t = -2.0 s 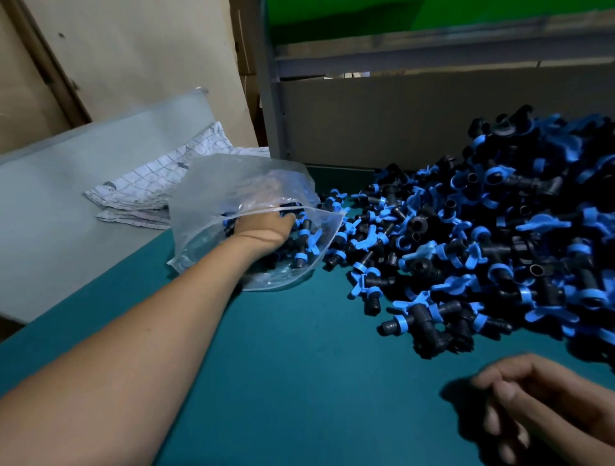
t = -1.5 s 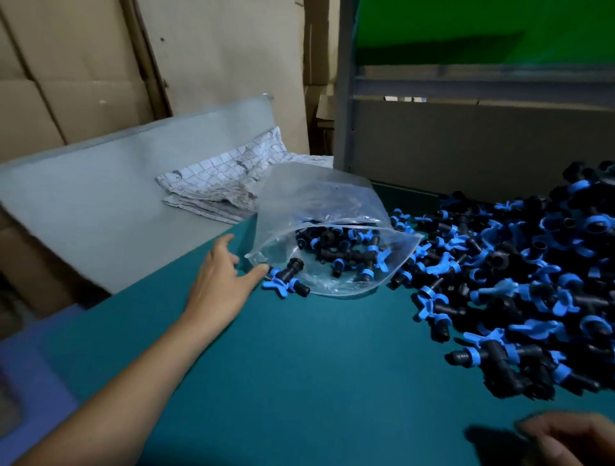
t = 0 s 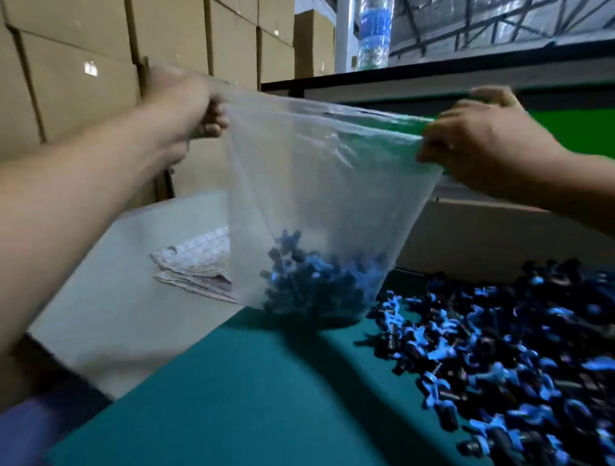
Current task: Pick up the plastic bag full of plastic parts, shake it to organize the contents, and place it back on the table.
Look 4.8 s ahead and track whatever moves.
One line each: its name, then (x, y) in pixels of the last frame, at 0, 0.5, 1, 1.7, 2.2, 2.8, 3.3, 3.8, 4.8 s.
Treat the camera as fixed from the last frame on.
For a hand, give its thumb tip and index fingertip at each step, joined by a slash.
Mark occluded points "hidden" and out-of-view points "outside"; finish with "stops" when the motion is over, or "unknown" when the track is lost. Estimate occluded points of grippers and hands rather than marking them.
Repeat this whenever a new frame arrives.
clear plastic zip bag: hidden hidden (324, 152) (305, 342) (293, 353) (300, 327) (311, 303) (319, 283) (310, 297)

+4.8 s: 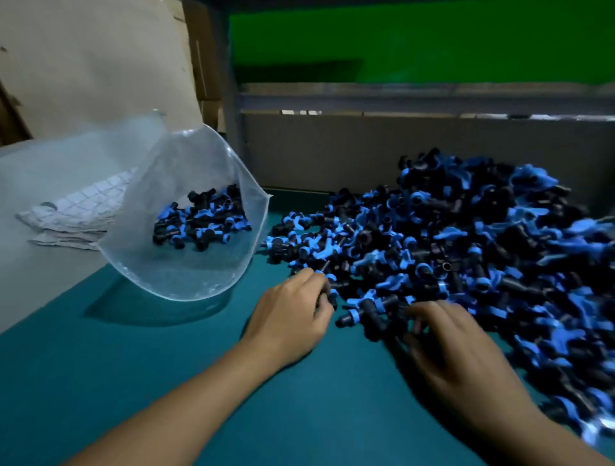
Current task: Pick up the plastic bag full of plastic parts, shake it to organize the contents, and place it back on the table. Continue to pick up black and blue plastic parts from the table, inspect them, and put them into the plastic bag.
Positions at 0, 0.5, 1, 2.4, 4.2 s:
black and blue plastic valve: (369, 315) (377, 328) (385, 341) (385, 341) hidden
left hand: (322, 295)/(321, 297) (369, 327)/(366, 311) unknown
right hand: (406, 346)/(406, 325) (388, 341)/(395, 336) unknown

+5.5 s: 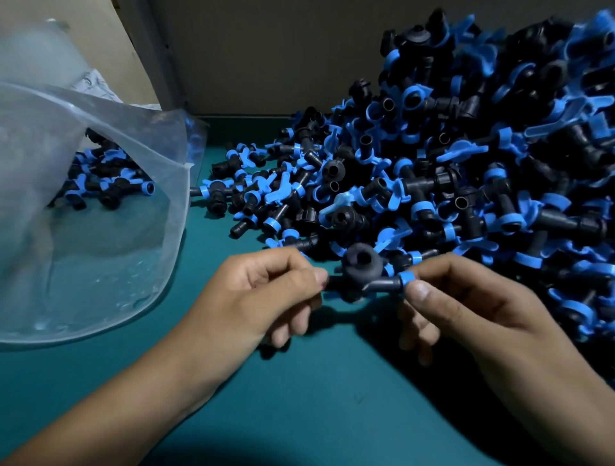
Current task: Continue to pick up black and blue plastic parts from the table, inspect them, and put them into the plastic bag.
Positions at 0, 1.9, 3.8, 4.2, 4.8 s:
black and blue plastic valve: hidden (399, 265) (417, 292) (297, 256) (132, 206)

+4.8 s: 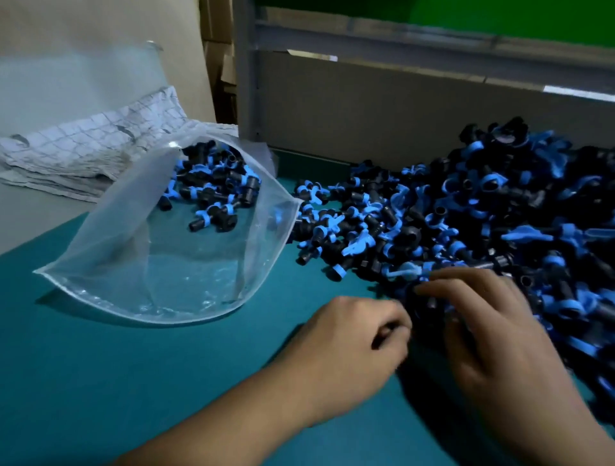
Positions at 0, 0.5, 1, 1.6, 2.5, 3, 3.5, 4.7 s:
black and blue plastic valve: hidden (389, 315) (377, 334) (390, 303) (412, 312) (295, 262) (168, 209) (168, 209)
left hand: (401, 332)/(396, 339) (410, 339)/(399, 300) (395, 346)/(427, 295) (393, 313)/(391, 287) (392, 320)/(392, 296) unknown
right hand: (448, 323)/(416, 292) (421, 353)/(430, 330) (436, 341)/(433, 311) (456, 333)/(456, 307) (482, 340)/(485, 320) unknown

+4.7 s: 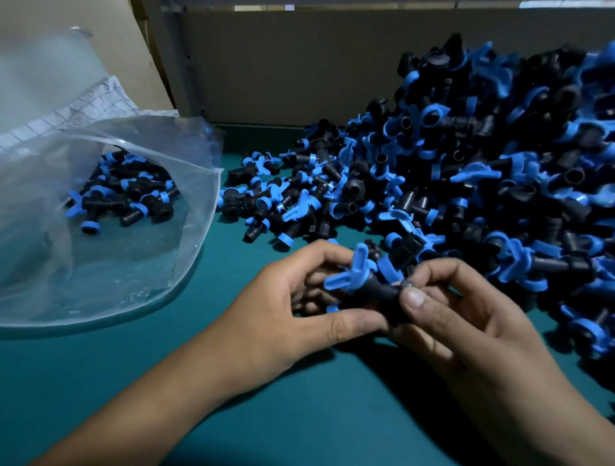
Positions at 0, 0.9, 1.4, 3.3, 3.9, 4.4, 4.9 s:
black and blue plastic valve: (367, 286) (368, 278) (383, 289) hidden hidden hidden hidden
black and blue plastic valve: hidden hidden hidden (325, 299) (347, 313) (371, 284) (377, 276)
left hand: (371, 320)/(370, 282) (335, 275)/(337, 259) (337, 310)/(322, 300) (292, 263)/(308, 264) (323, 310)/(330, 289) (326, 286)/(315, 299) (325, 287)/(336, 269)
right hand: (388, 314)/(411, 299) (418, 285)/(406, 279) (405, 324)/(432, 323) (342, 333)/(352, 292) (367, 345)/(367, 317) (416, 286)/(414, 293) (419, 305)/(427, 290)

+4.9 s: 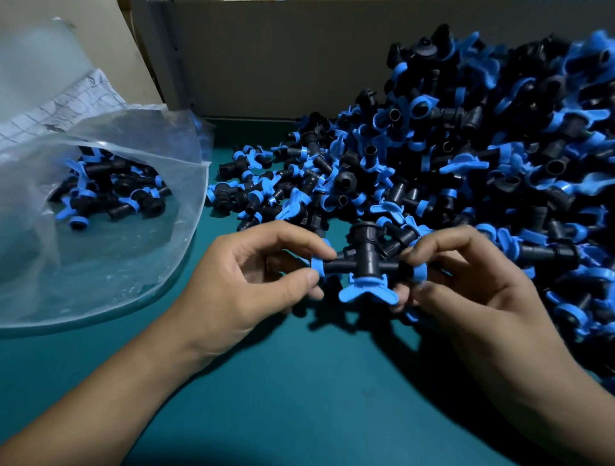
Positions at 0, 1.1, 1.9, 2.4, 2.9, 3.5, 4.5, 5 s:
black and blue plastic valve: (367, 266) (337, 264) hidden hidden hidden hidden hidden hidden
black and blue plastic valve: (331, 255) (331, 255) (331, 255) (328, 261) (367, 301) (354, 258) (381, 256) (353, 261)
left hand: (317, 278)/(327, 260) (296, 273)/(302, 258) unknown

